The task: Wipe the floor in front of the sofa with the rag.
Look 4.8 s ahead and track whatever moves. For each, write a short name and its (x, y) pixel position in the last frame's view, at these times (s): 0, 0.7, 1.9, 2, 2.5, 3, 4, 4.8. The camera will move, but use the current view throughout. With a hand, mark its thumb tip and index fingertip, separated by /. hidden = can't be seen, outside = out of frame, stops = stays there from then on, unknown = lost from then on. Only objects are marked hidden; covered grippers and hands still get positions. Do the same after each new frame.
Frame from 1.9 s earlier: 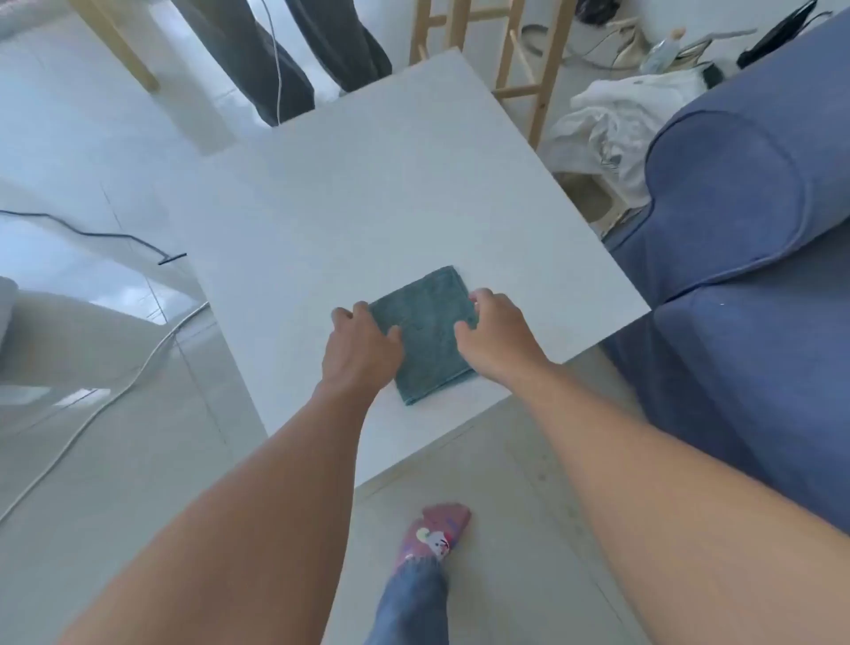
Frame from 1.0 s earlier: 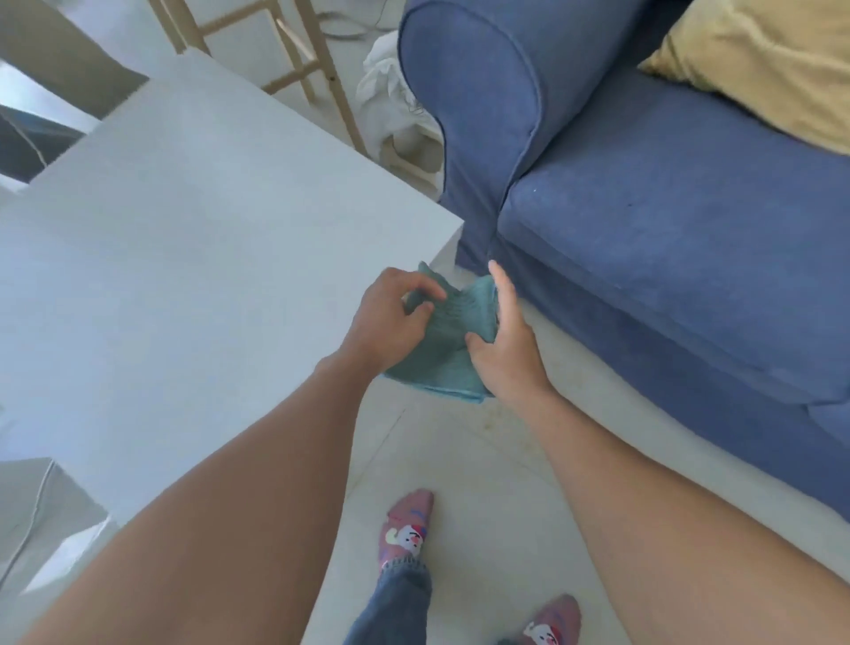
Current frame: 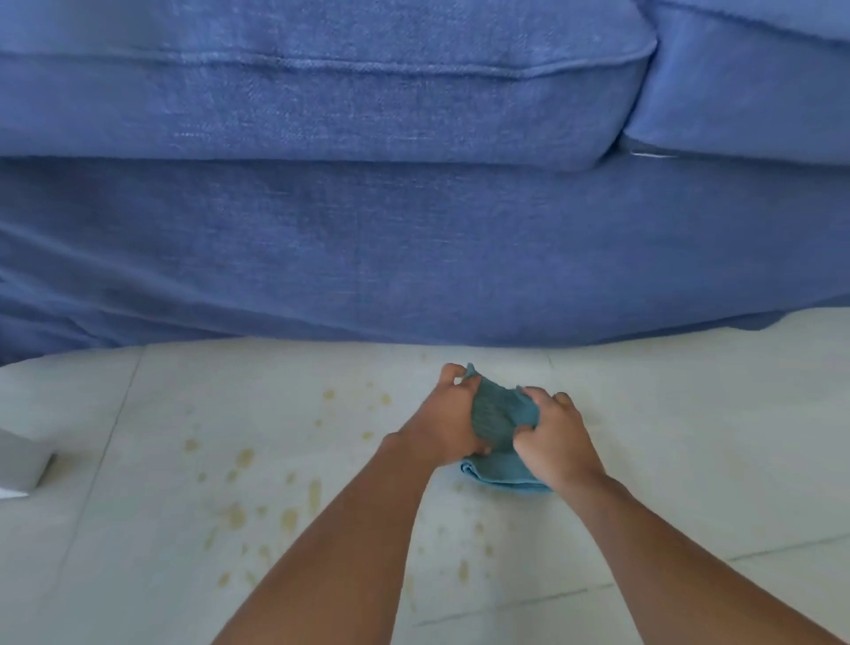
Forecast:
teal folded rag: (501, 432) (520, 465) (532, 517) (506, 522) (508, 583) (520, 517) (471, 533) (427, 392)
left hand: (486, 450)/(478, 385) (380, 491)/(376, 384) (313, 437)/(337, 426) (325, 458)/(345, 413) (315, 485)/(339, 405) (306, 481)/(340, 397) (305, 480)/(340, 395) (316, 476)/(321, 373)
right hand: (529, 430)/(518, 388) (500, 454)/(510, 407) (490, 497)/(530, 452) (464, 500)/(502, 466) (455, 578)/(479, 514) (479, 497)/(511, 454) (428, 532)/(449, 467) (399, 392)/(400, 350)

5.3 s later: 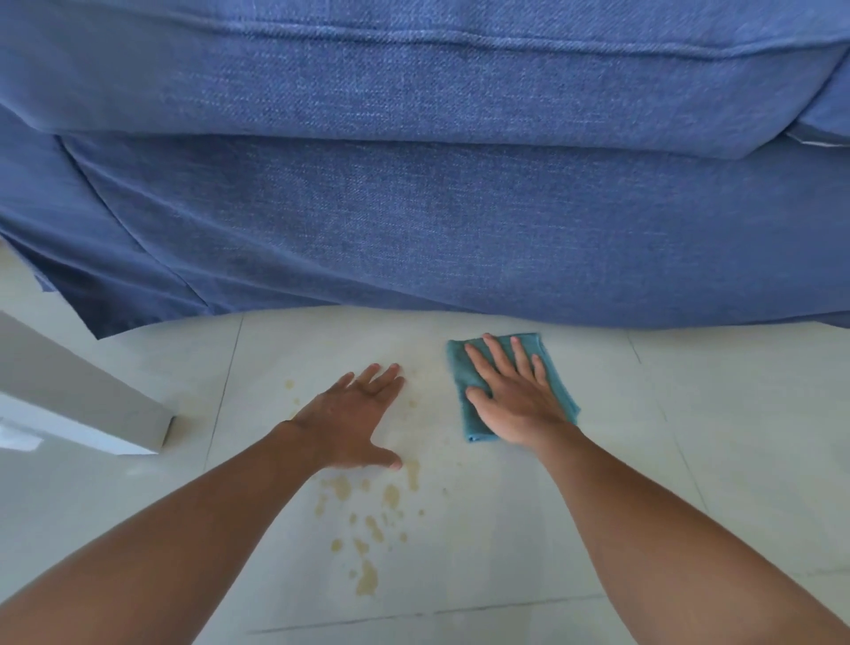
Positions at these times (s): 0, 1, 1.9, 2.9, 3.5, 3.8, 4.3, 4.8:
teal folded rag: (509, 386) (494, 504) (507, 523) (401, 582) (422, 489) (406, 541) (444, 472) (439, 390)
left hand: (406, 457)/(405, 367) (273, 604)/(300, 446) (268, 603)/(270, 443) (233, 616)/(252, 442) (235, 610)/(251, 439) (230, 608)/(249, 438) (229, 613)/(250, 444) (236, 606)/(251, 442)
right hand: (479, 384)/(476, 343) (446, 500)/(458, 439) (459, 515)/(484, 453) (336, 605)/(362, 525) (370, 487)/(398, 432) (347, 561)/(365, 493) (396, 477)/(417, 419) (389, 388)/(413, 350)

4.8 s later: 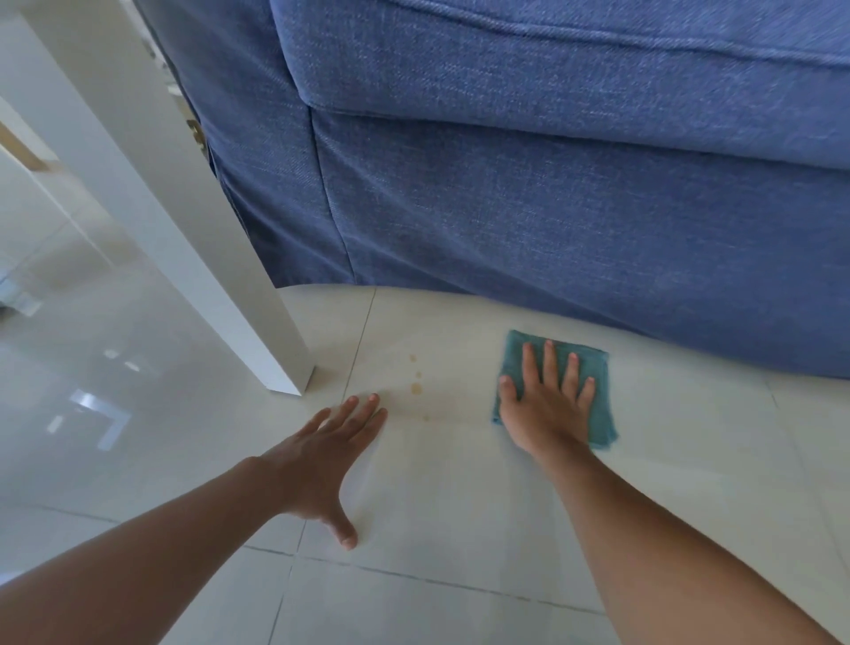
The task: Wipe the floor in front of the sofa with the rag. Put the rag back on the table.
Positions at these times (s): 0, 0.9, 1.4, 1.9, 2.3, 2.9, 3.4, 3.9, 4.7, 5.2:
teal folded rag: (555, 388) (511, 395) (441, 460) (553, 475) (558, 480) (557, 441) (548, 433) (557, 417) outside hidden
left hand: (360, 539)/(384, 399) (362, 537)/(351, 393) (357, 544)/(350, 400) (456, 467)/(443, 410) (511, 440)/(487, 409) (524, 374)/(522, 377) (505, 449)/(499, 448) (504, 353)/(507, 383) unknown
right hand: (507, 377)/(530, 346) (465, 396)/(475, 354) (388, 467)/(397, 414) (526, 463)/(530, 418) (591, 444)/(583, 419) (591, 438)/(593, 424) (588, 485)/(582, 475) (597, 391)/(592, 396) unknown

